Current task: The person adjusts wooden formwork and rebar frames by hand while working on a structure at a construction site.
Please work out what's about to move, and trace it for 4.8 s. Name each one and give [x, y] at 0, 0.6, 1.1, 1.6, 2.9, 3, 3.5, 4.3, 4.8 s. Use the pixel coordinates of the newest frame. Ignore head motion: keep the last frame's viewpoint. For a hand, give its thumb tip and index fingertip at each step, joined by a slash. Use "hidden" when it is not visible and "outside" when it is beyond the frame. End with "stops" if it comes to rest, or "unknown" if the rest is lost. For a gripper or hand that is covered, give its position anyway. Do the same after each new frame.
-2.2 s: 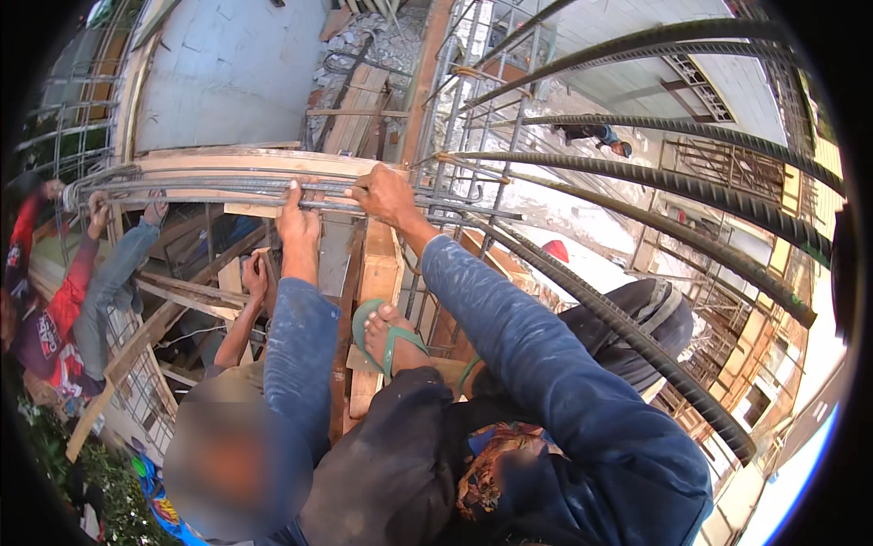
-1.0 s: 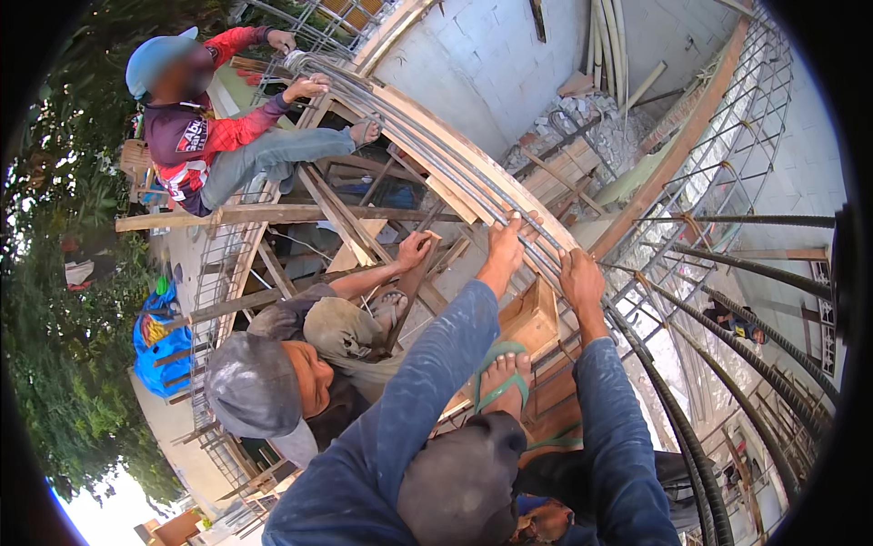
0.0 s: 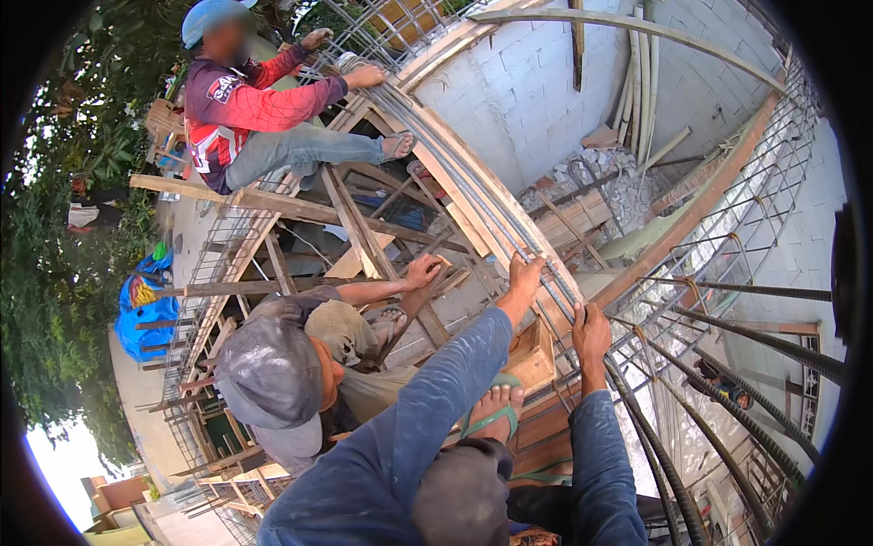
bundle of long grey steel rebars: [488, 205] [497, 223] [513, 231] [514, 230] [495, 212] [495, 212] [498, 219] [517, 245] [517, 241]
left hand: [545, 255]/[540, 249] [525, 251]/[529, 250] [531, 250]/[532, 245] [532, 251]/[535, 246] [548, 259]/[547, 256] [548, 259]/[547, 256] [548, 272]/[544, 268] [550, 292]/[549, 288] [563, 301]/[547, 288]
right hand: [581, 304]/[587, 313] [567, 301]/[570, 299] [563, 296]/[571, 305] [570, 300]/[575, 313] [578, 298]/[585, 309] [578, 298]/[585, 310] [577, 298]/[584, 302] [575, 321]/[587, 313] [567, 388]/[582, 384]

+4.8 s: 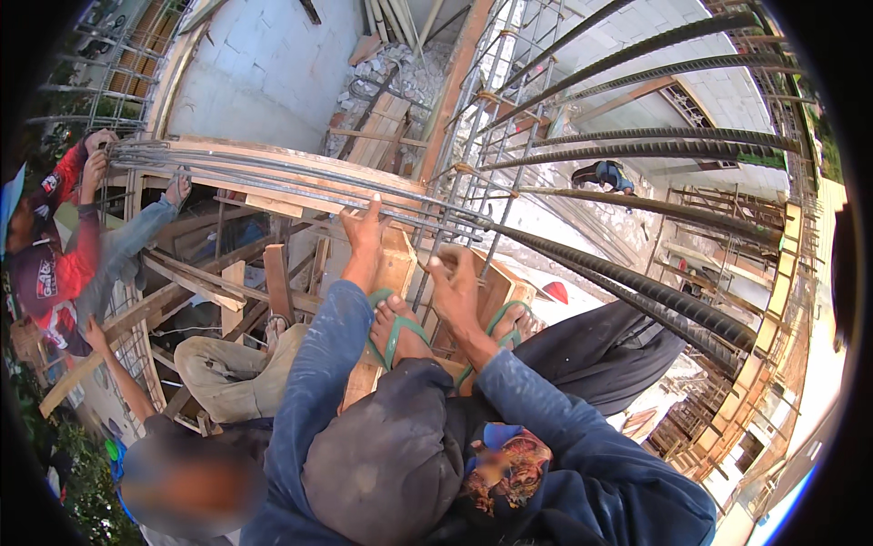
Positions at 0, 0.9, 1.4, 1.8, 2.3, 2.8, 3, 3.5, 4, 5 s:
bundle of long grey steel rebars: [300, 180] [307, 182] [310, 183] [299, 181] [284, 184] [294, 177] [299, 177] [288, 172] [284, 188] [283, 176]
left hand: [376, 195]/[358, 196] [422, 215]/[424, 181] [418, 218]/[423, 179] [421, 213]/[418, 195] [401, 195]/[403, 180] [388, 183]/[386, 186] [390, 180]/[389, 182] [398, 181]/[396, 180] [400, 184]/[403, 176] [409, 201]/[413, 186]
right hand: [434, 260]/[446, 247] [676, 278]/[647, 254] [674, 276]/[647, 251] [653, 260]/[645, 238] [665, 257]/[641, 248] [655, 262]/[639, 262] [657, 267]/[638, 265] [666, 266]/[650, 273] [663, 265]/[644, 268] [666, 269]/[649, 275]

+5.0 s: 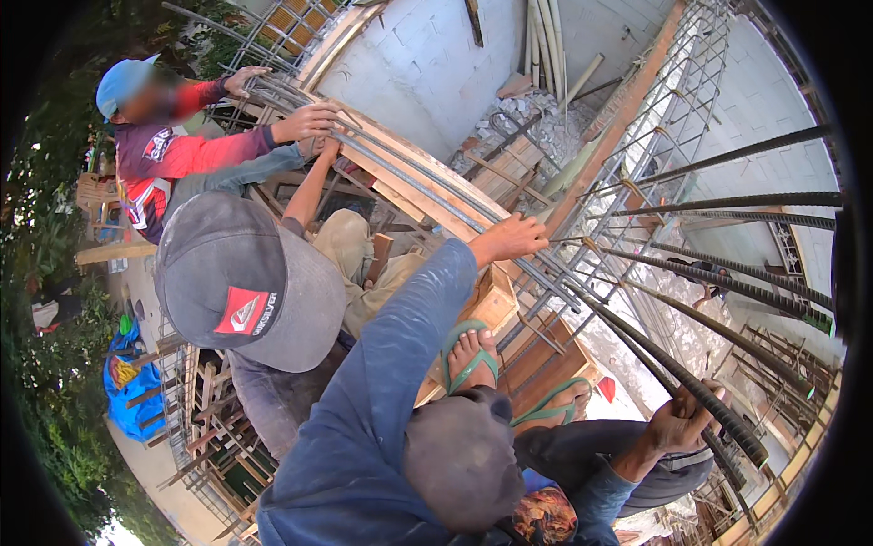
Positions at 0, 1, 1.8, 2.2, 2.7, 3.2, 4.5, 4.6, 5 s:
bundle of long grey steel rebars: [430, 180] [446, 192] [443, 187] [439, 185] [452, 187] [450, 190] [438, 180] stops
left hand: [532, 253]/[541, 241] [545, 258]/[519, 246] [538, 259]/[542, 253] [535, 260]/[536, 253] [544, 247]/[546, 246] [544, 241]/[549, 243] [514, 236]/[512, 231] stops
right hand: [720, 395]/[705, 396] [724, 396]/[700, 394] [701, 400]/[700, 390] [687, 367]/[679, 360] [594, 285]/[596, 284] [601, 294]/[597, 286] stops

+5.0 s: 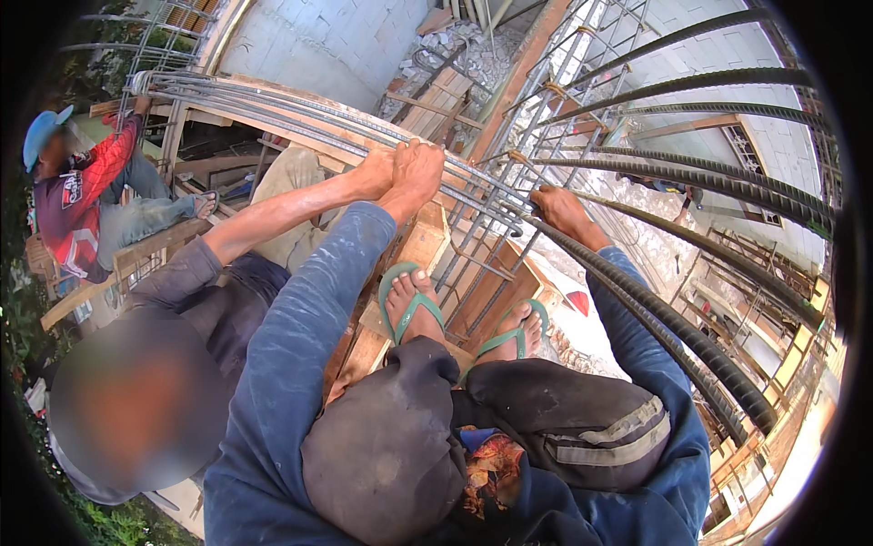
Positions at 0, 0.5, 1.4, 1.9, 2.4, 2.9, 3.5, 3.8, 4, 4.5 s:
bundle of long grey steel rebars: [338, 127] [341, 121] [341, 124] [359, 129] [337, 125] [331, 125] [357, 133] [355, 130] [349, 137] [338, 129]
left hand: [433, 165]/[434, 163] [441, 158]/[439, 158] [452, 171]/[452, 160] [493, 232]/[504, 186] [478, 230]/[498, 188] [480, 236]/[501, 204] [474, 229]/[494, 194] [476, 236]/[493, 191] [479, 239]/[491, 187] [479, 232]/[494, 184]

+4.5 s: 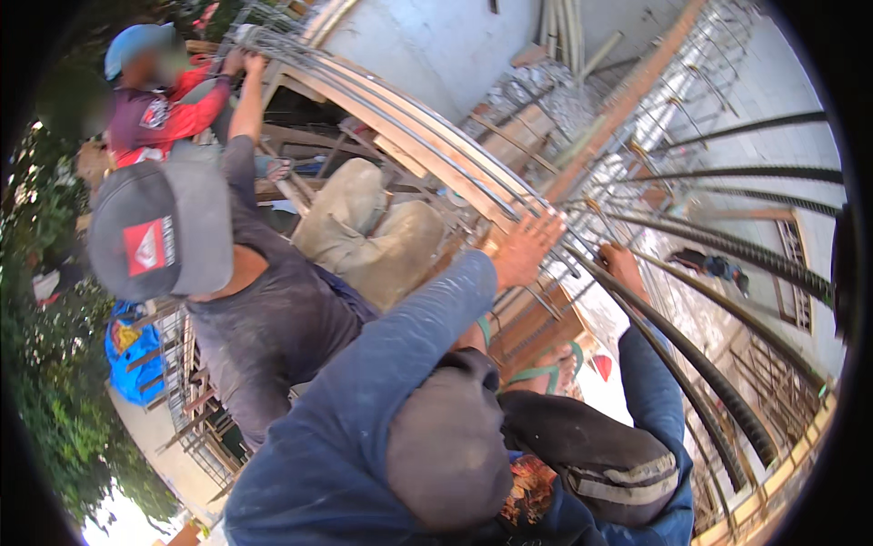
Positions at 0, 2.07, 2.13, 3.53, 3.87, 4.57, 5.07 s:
bundle of long grey steel rebars: [434, 136] [435, 138] [436, 143] [454, 162] [451, 165] [448, 162] [457, 158]
right hand: [602, 259]/[608, 259] [600, 271]/[596, 277] [598, 273]/[593, 280] [579, 258]/[593, 261] stops

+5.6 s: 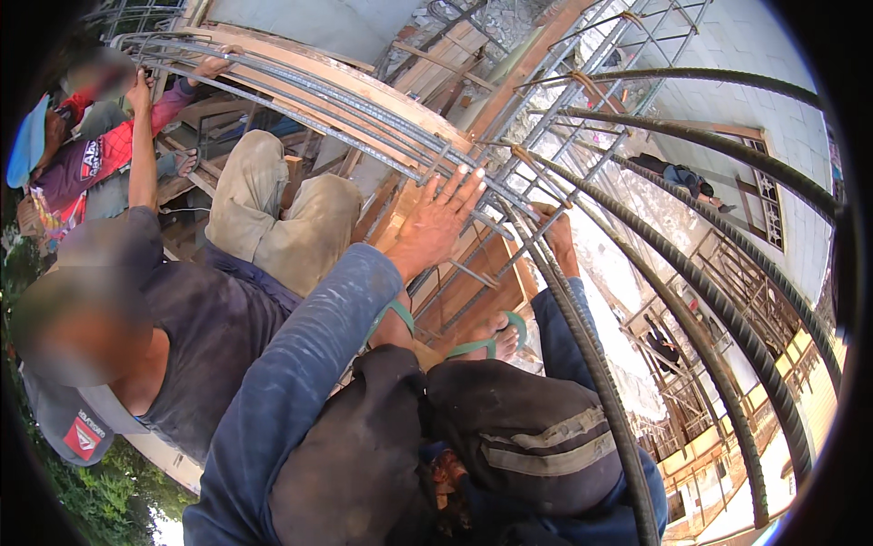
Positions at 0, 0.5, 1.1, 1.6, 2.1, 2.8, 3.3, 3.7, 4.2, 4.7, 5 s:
bundle of long grey steel rebars: [355, 112] [354, 114] [352, 116] [351, 112] [339, 115] [304, 103] [336, 115] [328, 115] [341, 118] stops
right hand: [529, 206]/[529, 208] [529, 198]/[530, 204] [537, 197]/[531, 212] [537, 207]/[533, 216] [558, 220]/[553, 224] [537, 220]/[539, 206] [529, 217]/[534, 206] [529, 220]/[538, 213] [525, 217]/[530, 204] [556, 242]/[559, 219] [632, 357]/[625, 343]

